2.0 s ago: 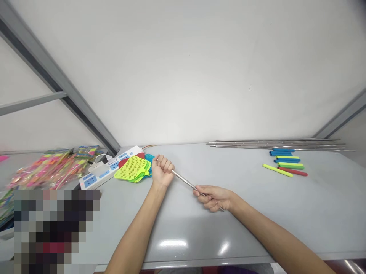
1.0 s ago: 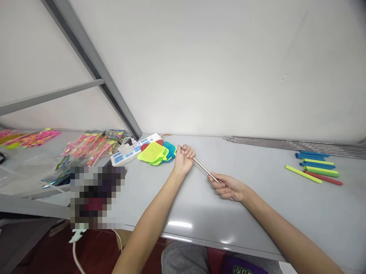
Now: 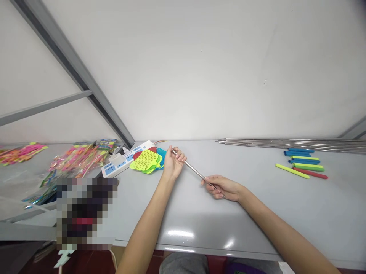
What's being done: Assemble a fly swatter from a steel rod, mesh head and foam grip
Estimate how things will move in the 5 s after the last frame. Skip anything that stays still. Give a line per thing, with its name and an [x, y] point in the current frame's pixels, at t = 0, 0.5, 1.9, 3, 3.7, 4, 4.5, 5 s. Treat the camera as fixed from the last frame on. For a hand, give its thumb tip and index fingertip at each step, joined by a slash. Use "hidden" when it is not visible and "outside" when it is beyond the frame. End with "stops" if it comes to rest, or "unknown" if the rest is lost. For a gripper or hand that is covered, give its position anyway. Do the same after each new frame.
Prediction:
telescopic steel rod: [196, 171] [193, 172] [192, 174] [193, 171] [196, 164] [192, 163] [189, 165] [192, 166]
left hand: [172, 145]/[177, 150] [172, 147]/[172, 157] [178, 152]/[177, 161] [183, 151]/[183, 155] [197, 156]/[199, 161] [188, 152]/[190, 157] [187, 151]/[184, 161] [192, 155]/[190, 165]
right hand: [207, 178]/[203, 185] [207, 180]/[210, 187] [204, 185]/[209, 193] [204, 181]/[201, 188] [205, 177]/[202, 183] [204, 177]/[200, 184] [204, 179]/[206, 189] [206, 178]/[210, 188]

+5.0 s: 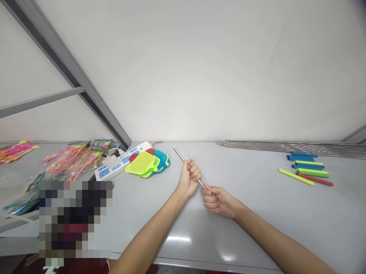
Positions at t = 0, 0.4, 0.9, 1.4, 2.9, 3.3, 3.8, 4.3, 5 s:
left hand: [192, 159]/[189, 169] [194, 160]/[191, 170] [183, 153]/[192, 155] [189, 157]/[197, 159] [193, 157]/[198, 159] [193, 157]/[198, 160] [185, 153]/[189, 155] [181, 157]/[177, 166] [186, 161]/[183, 170]
right hand: [206, 184]/[210, 195] [206, 184]/[210, 193] [206, 182]/[204, 191] [206, 183]/[202, 190] [204, 186]/[198, 188] [204, 186]/[198, 188] [205, 183]/[201, 191] [205, 185]/[207, 195] [206, 184]/[209, 194]

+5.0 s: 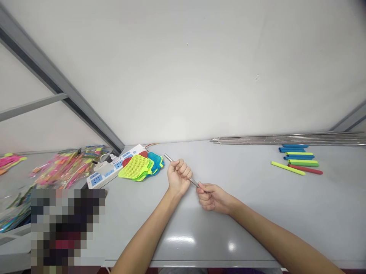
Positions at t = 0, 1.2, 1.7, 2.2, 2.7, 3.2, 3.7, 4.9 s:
left hand: [179, 162]/[177, 170] [179, 158]/[179, 162] [172, 158]/[172, 161] [171, 159]/[170, 166] [170, 158]/[169, 167] [172, 159]/[171, 169] [176, 161]/[175, 170] [175, 159]/[173, 168]
right hand: [200, 183]/[204, 193] [201, 179]/[205, 189] [197, 184]/[196, 192] [197, 184]/[197, 193] [198, 186]/[200, 196] [200, 183]/[204, 193] stops

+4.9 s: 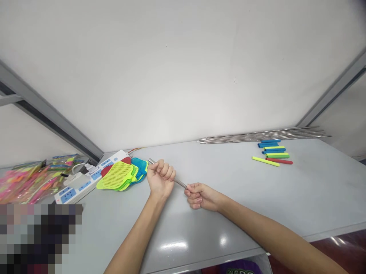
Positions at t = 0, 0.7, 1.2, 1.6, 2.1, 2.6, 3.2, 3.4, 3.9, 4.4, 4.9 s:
telescopic steel rod: [171, 177] [172, 178] [168, 178] [169, 178] [172, 177] [171, 176] [184, 182] [189, 189] [196, 169] [197, 167] [199, 167]
left hand: [160, 164]/[159, 174] [161, 163]/[159, 173] [156, 162]/[154, 171] [158, 163]/[157, 172] [158, 160]/[159, 168] [150, 158]/[159, 171] [169, 160]/[181, 161] [181, 164]/[185, 161] [176, 167]/[180, 166] [178, 166]/[181, 166] [183, 169]/[186, 169]
right hand: [187, 188]/[190, 195] [186, 186]/[182, 197] [185, 189]/[187, 202] [185, 189]/[188, 200] [187, 187]/[185, 198] [187, 185]/[184, 197] [188, 186]/[182, 195] [188, 189]/[187, 197] [194, 168]/[192, 171] stops

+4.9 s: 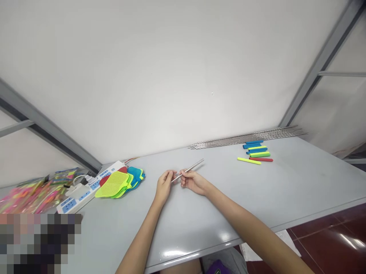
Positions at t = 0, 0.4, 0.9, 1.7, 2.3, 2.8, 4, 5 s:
neon yellow mesh swatter head: [113, 184] [113, 184] [112, 186] [110, 185] [136, 169] [154, 170] [159, 170] [152, 171]
left hand: [173, 173]/[177, 174] [167, 173]/[172, 174] [128, 179]/[120, 176] [113, 185]/[100, 179] [138, 176]/[134, 171] [157, 174]/[156, 170] [162, 175]/[162, 170] [165, 174]/[167, 169]
right hand: [183, 173]/[182, 174] [186, 170]/[183, 176] [187, 170]/[182, 175] [188, 170]/[183, 174] [187, 172]/[184, 173] [187, 171]/[185, 173] [194, 166]/[188, 168] [190, 168]/[186, 168]

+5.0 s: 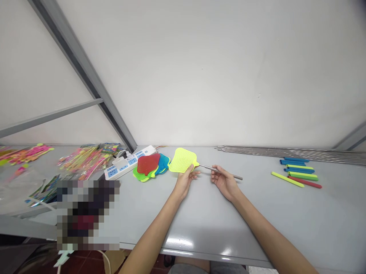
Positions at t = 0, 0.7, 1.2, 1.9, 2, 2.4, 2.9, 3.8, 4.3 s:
telescopic steel rod: [220, 171] [218, 173] [219, 175] [222, 173] [222, 173] [239, 171] [250, 170] [244, 175] [244, 176]
neon yellow mesh swatter head: [183, 161] [181, 161] [182, 162] [183, 162] [183, 163] [206, 189] [220, 193] [210, 189] [210, 188]
left hand: [193, 167]/[194, 162] [195, 167]/[196, 164] [196, 168]/[200, 167] [197, 168]/[201, 166] [197, 168]/[201, 166] [198, 169]/[204, 168] [210, 178]/[218, 181] [212, 180]/[214, 178] [213, 179]/[215, 176]
right hand: [219, 167]/[215, 167] [215, 170]/[209, 167] [216, 171]/[210, 169] [217, 169]/[210, 167] [218, 168]/[210, 168] [239, 159]/[239, 169] [252, 158]/[253, 168] [245, 163]/[245, 173] [244, 164]/[244, 174]

